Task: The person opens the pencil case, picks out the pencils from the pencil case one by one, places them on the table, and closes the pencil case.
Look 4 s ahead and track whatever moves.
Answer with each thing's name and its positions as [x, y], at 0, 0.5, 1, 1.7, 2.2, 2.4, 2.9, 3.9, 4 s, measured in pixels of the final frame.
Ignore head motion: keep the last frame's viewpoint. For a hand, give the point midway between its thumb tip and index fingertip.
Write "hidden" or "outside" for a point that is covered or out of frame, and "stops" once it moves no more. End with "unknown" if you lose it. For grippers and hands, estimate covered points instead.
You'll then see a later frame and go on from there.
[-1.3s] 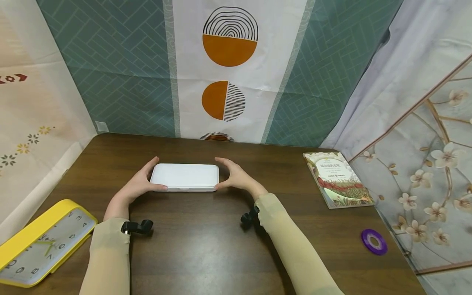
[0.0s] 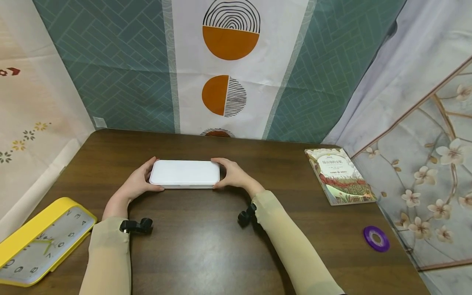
white pencil case: [184, 175] [184, 174] [183, 174] [184, 174] [184, 173] [184, 172] [186, 166] stops
right hand: [209, 173] [210, 172] [212, 175] [209, 177] [210, 166] [211, 158] [212, 143] stops

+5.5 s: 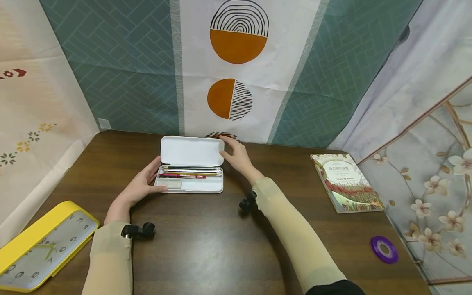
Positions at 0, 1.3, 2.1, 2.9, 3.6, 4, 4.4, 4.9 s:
right hand: [217, 144] [207, 173] [206, 174] [207, 173] [207, 173] [207, 172] [209, 170] [214, 170]

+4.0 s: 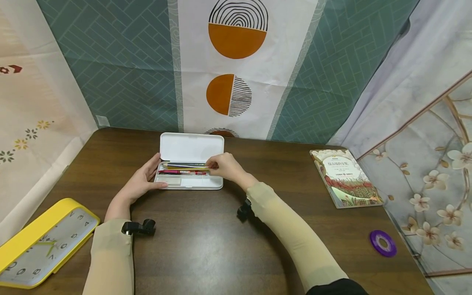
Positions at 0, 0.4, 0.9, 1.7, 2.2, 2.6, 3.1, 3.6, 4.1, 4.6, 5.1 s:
yellow pencil: [190, 169] [191, 168] [197, 168] [211, 162] [236, 157] [255, 161] [258, 167] [256, 169] stops
right hand: [206, 169] [208, 167] [213, 167] [229, 161] [253, 158] [270, 161] [272, 166] [269, 168] [268, 170] [268, 170] [264, 167]

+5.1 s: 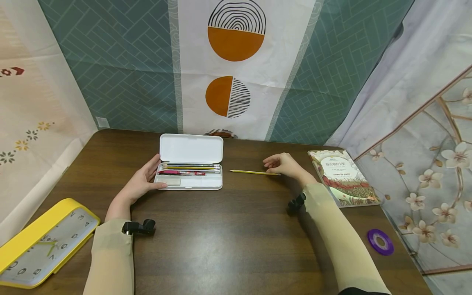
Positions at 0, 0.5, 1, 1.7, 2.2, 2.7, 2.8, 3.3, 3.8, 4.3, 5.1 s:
blue and silver pencil: hidden hidden [189, 169] [189, 169] [189, 168] [189, 168] [189, 168] [189, 168] [192, 168] [199, 166] [224, 159]
right hand: [263, 167] [240, 156] [213, 159] [208, 169] [207, 171] [207, 171] [207, 170] [208, 168] [211, 168] [215, 166] [243, 160]

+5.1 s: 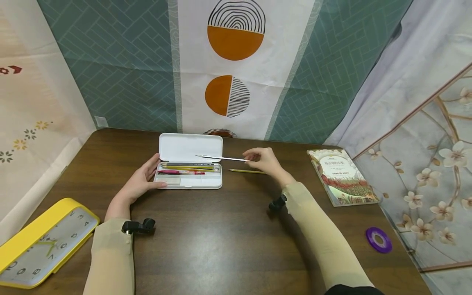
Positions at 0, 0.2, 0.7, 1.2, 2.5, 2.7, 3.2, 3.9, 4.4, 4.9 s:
blue and silver pencil: [223, 158] [235, 158] [253, 168] [256, 172] [256, 176] stops
right hand: [243, 159] [253, 159] [269, 168] [271, 174] [271, 177] [271, 176] [261, 161] [225, 152] [209, 157] [204, 163]

